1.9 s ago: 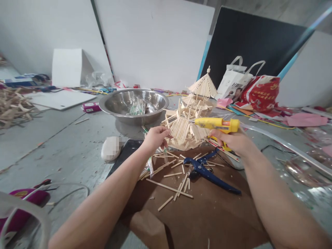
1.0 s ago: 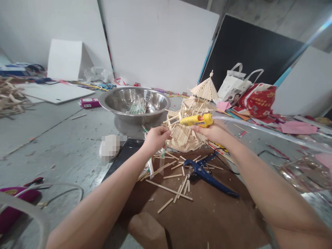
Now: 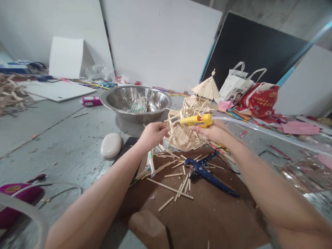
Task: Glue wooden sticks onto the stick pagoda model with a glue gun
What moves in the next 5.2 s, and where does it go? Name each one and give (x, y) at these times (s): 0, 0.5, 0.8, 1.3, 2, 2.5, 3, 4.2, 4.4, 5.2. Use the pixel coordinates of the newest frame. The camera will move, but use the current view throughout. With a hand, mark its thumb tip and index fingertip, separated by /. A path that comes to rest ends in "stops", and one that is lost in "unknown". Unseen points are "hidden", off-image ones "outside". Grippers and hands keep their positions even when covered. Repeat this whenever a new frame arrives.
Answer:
yellow hot glue gun: (200, 121) (196, 127) (196, 127) (198, 124) (203, 121) (201, 121) (201, 121) (202, 119) (201, 120) (220, 121)
right hand: (192, 128)/(194, 127) (189, 135)/(190, 133) (188, 135)/(190, 132) (191, 132)/(193, 132) (195, 128)/(200, 133) (195, 128)/(198, 132) (194, 128)/(196, 129) (194, 126)/(197, 127) (194, 127)/(196, 127) (212, 128)/(213, 132)

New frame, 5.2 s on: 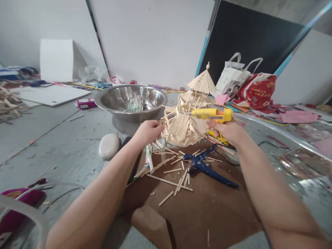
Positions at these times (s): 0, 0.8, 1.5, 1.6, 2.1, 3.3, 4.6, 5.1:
yellow hot glue gun: (215, 115) (243, 121) (240, 121) (240, 121) (240, 122) (238, 123) (234, 125) (234, 125)
short wooden stick: (183, 165) hidden hidden (183, 164) (174, 142) (166, 131) stops
left hand: (165, 128)/(161, 135) (182, 176)/(183, 177) (178, 177)/(177, 178) (177, 177)/(176, 179) (176, 146)/(178, 144) (169, 131)/(165, 135) (170, 128)/(166, 134) (170, 128)/(166, 134)
right hand: (207, 123)/(209, 127) (233, 127)/(231, 130) (231, 128)/(229, 132) (231, 128)/(229, 132) (231, 128)/(229, 131) (228, 130)/(228, 134) (224, 131)/(224, 135) (224, 131)/(223, 135)

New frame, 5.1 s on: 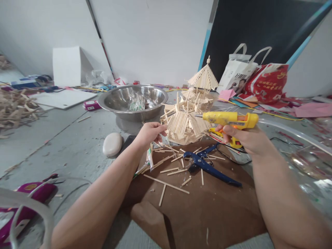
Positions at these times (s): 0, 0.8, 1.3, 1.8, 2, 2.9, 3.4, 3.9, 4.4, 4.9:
short wooden stick: (165, 128) (163, 128) (159, 133) (160, 146) hidden hidden hidden hidden hidden hidden
short wooden stick: hidden hidden hidden hidden hidden (158, 132) (162, 124) (163, 120) (162, 126) (166, 127)
left hand: (168, 126)/(165, 132) (166, 125)/(163, 131) (161, 132)/(157, 136) (156, 149)/(156, 151) (155, 151)/(155, 152) (160, 135)/(160, 132) (163, 123)/(159, 123) (158, 122)/(156, 121) (162, 124)/(160, 124) (167, 127)/(164, 132)

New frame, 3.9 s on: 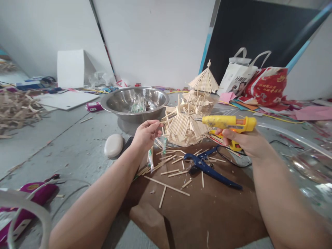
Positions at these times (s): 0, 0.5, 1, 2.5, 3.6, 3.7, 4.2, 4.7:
yellow hot glue gun: (232, 124) (231, 124) (231, 125) (228, 126) (218, 124) (210, 122) (194, 115) (194, 115)
short wooden stick: (164, 122) (163, 127) (167, 129) (168, 128) (167, 129) (167, 128) (167, 126) (167, 126)
left hand: (159, 124)/(158, 123) (163, 126)/(161, 126) (168, 129)/(165, 133) stops
right hand: (222, 132)/(220, 133) (222, 131)/(219, 134) (221, 132)/(219, 133) (219, 132)/(219, 137) (210, 132)/(210, 137) (202, 132)/(206, 136) (187, 124)/(188, 120) (186, 124)/(188, 120)

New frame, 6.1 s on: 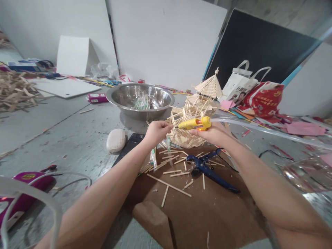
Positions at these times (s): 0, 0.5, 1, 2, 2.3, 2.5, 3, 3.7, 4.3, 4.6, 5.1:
yellow hot glue gun: (198, 124) (200, 122) (205, 120) (225, 123) (233, 126) (236, 126) (238, 126) stops
left hand: (174, 127)/(170, 133) (174, 126)/(171, 133) (174, 127)/(171, 134) (175, 127)/(171, 134) (174, 127)/(172, 132) (173, 126)/(172, 132) (169, 135)/(171, 135) (172, 138)/(177, 138) (156, 144)/(158, 144) (160, 150)/(159, 150) (161, 150)/(161, 153)
right hand: (190, 131)/(193, 130) (192, 129)/(195, 129) (198, 126)/(199, 128) (215, 128)/(216, 136) (223, 130)/(223, 136) (224, 130)/(225, 136) (226, 129)/(226, 134) (227, 129)/(227, 135) (227, 130)/(228, 137) stops

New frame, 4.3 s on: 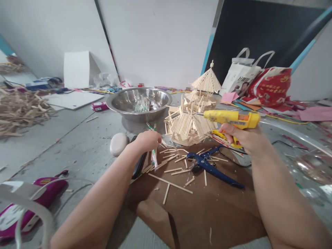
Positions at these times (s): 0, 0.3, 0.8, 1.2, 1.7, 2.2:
short wooden stick: hidden hidden hidden hidden (166, 149) (166, 129)
left hand: (156, 144)/(159, 144) (160, 150)/(160, 150) (161, 150)/(162, 153) (162, 153)/(162, 153) (159, 153)/(162, 154) (168, 130)/(166, 133)

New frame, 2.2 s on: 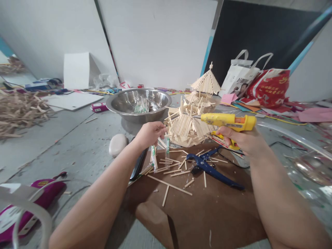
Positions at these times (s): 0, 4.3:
yellow hot glue gun: (231, 122) (223, 126)
left hand: (167, 131)/(166, 134) (171, 129)/(172, 128)
right hand: (219, 129)/(220, 133) (213, 134)/(215, 139)

